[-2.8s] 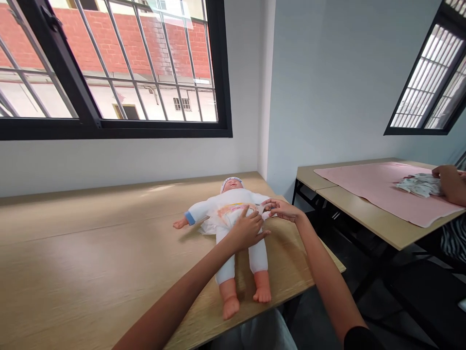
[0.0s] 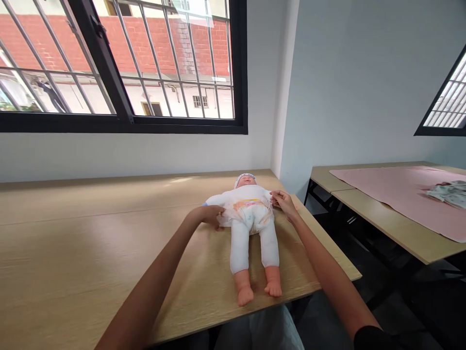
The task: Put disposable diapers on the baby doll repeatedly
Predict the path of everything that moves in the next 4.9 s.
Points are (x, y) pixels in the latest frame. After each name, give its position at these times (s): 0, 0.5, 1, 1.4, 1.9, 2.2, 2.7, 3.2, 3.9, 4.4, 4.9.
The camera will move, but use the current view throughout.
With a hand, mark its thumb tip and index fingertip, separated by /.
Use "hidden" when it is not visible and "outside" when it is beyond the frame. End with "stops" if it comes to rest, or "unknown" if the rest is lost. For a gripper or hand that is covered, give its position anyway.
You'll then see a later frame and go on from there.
right hand: (271, 193)/(270, 196) (277, 195)/(277, 200) (276, 196)/(276, 201) (276, 197)/(276, 201) (276, 197)/(276, 202) (277, 193)/(277, 198) (219, 223)/(218, 218) (216, 213)/(224, 214) (232, 193)/(231, 194) (252, 200)/(249, 196) (269, 188)/(263, 190)

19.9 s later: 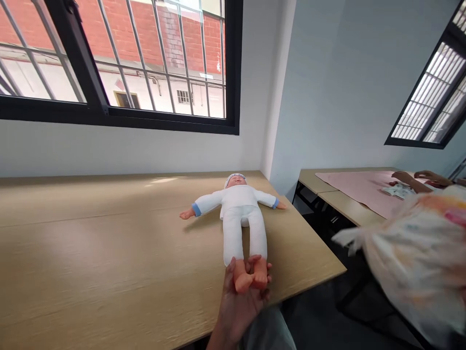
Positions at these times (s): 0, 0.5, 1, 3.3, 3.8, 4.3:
baby doll in white outfit: (240, 210) (240, 210) (238, 202) (233, 192) (241, 206) (240, 209)
white disposable diaper: hidden (312, 244) (307, 228) (240, 253) (240, 237) (240, 242)
left hand: (237, 259)/(258, 260) (243, 261)/(255, 264) (233, 231)/(253, 241) (229, 165)/(263, 174) (244, 244)/(269, 251) (245, 265)/(261, 273)

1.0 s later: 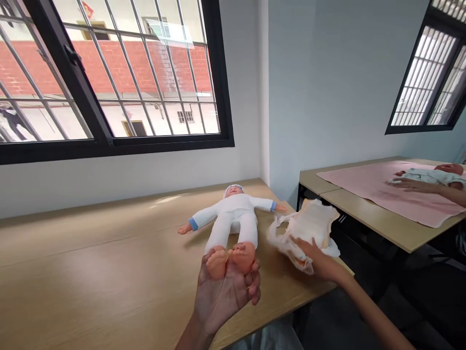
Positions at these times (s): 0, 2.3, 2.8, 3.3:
baby doll in white outfit: (235, 214) (229, 204) (239, 217) (239, 219)
white disposable diaper: (307, 231) (243, 265) (243, 247) (244, 253)
left hand: (224, 246)/(242, 255) (212, 182)/(247, 186) (236, 259)/(262, 263) (240, 280)/(256, 287)
right hand: (303, 261)/(287, 242) (236, 242)/(233, 230) (253, 235)/(248, 222) (255, 236)/(249, 224)

